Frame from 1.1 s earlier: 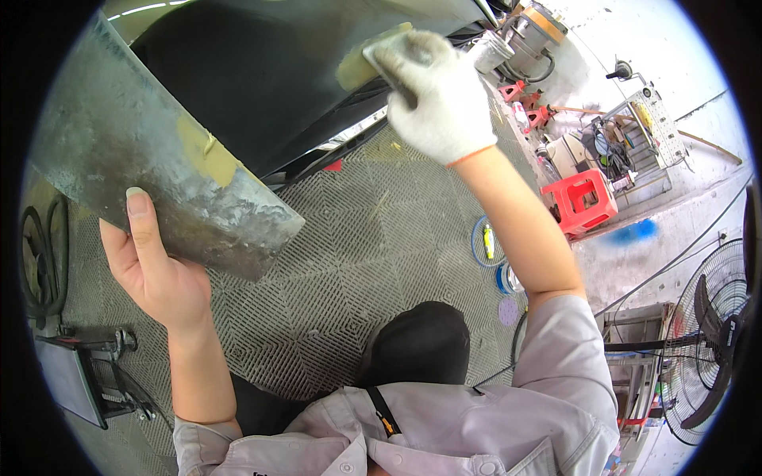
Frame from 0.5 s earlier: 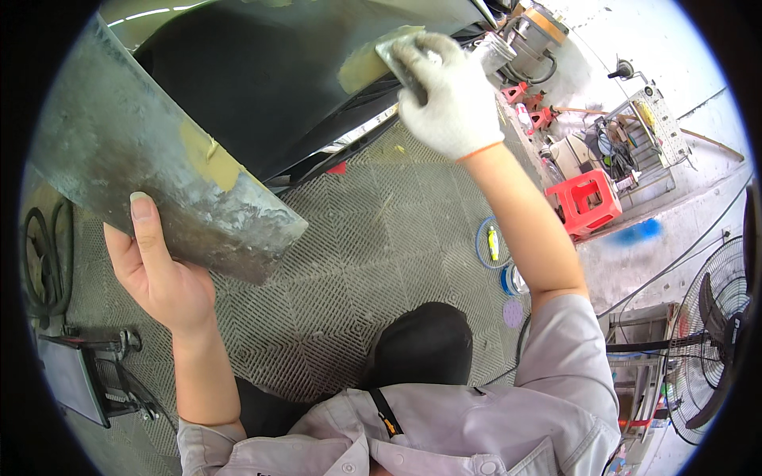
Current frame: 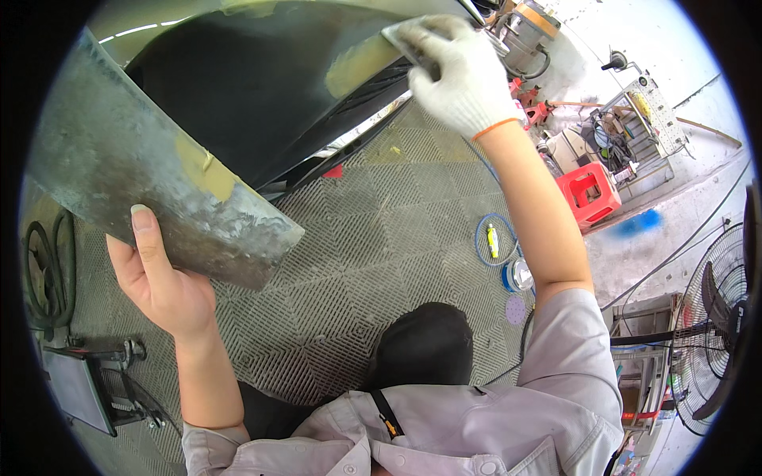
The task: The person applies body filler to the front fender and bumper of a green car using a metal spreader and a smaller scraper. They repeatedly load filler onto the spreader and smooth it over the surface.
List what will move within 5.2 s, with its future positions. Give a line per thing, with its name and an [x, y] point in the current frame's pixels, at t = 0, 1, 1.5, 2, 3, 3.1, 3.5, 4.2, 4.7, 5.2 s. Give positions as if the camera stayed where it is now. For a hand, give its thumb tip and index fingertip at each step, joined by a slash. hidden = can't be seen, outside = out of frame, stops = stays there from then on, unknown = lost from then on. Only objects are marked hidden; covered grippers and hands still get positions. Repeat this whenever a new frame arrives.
large metal spreader plate: [151, 174] [157, 165] [172, 171] [173, 171] [182, 166] [180, 166] [187, 154] [148, 159] [156, 155] [155, 155]
small scraper: [406, 39] [409, 80] [349, 171] [390, 57] [435, 30] [420, 48] [358, 146] [414, 46] [421, 54] [412, 65]
left hand: [133, 221]/[134, 182] [154, 217]/[156, 180] [161, 223]/[165, 182] [157, 219]/[161, 181] [161, 216]/[167, 177] [163, 215]/[168, 176] [186, 206]/[192, 173] [143, 209]/[146, 176] [154, 209]/[156, 173] [153, 208]/[156, 172]
right hand: [425, 68]/[405, 32] [408, 127]/[397, 81] [381, 202]/[351, 159] [398, 90]/[384, 50] [450, 54]/[432, 27] [437, 72]/[415, 47] [396, 193]/[362, 147] [422, 76]/[408, 43] [427, 82]/[415, 48] [427, 84]/[405, 52]

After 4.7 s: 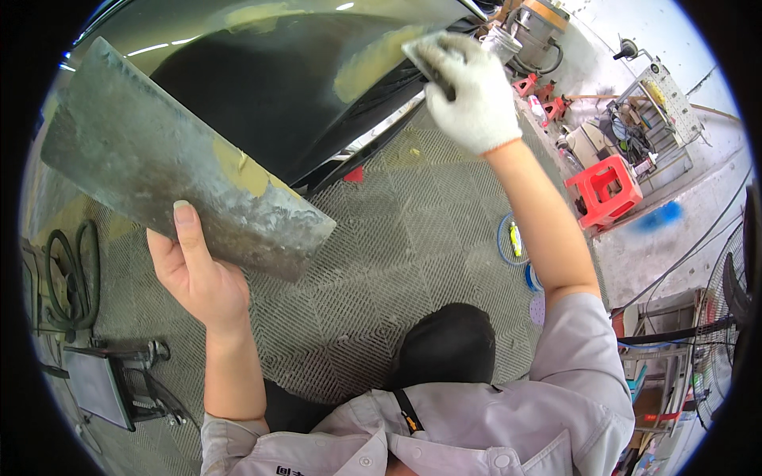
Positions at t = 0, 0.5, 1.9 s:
small scraper: [425, 56] [417, 67] [374, 58]
right hand: [434, 83]/[419, 50] [433, 85]/[409, 55] [393, 88]/[372, 54]

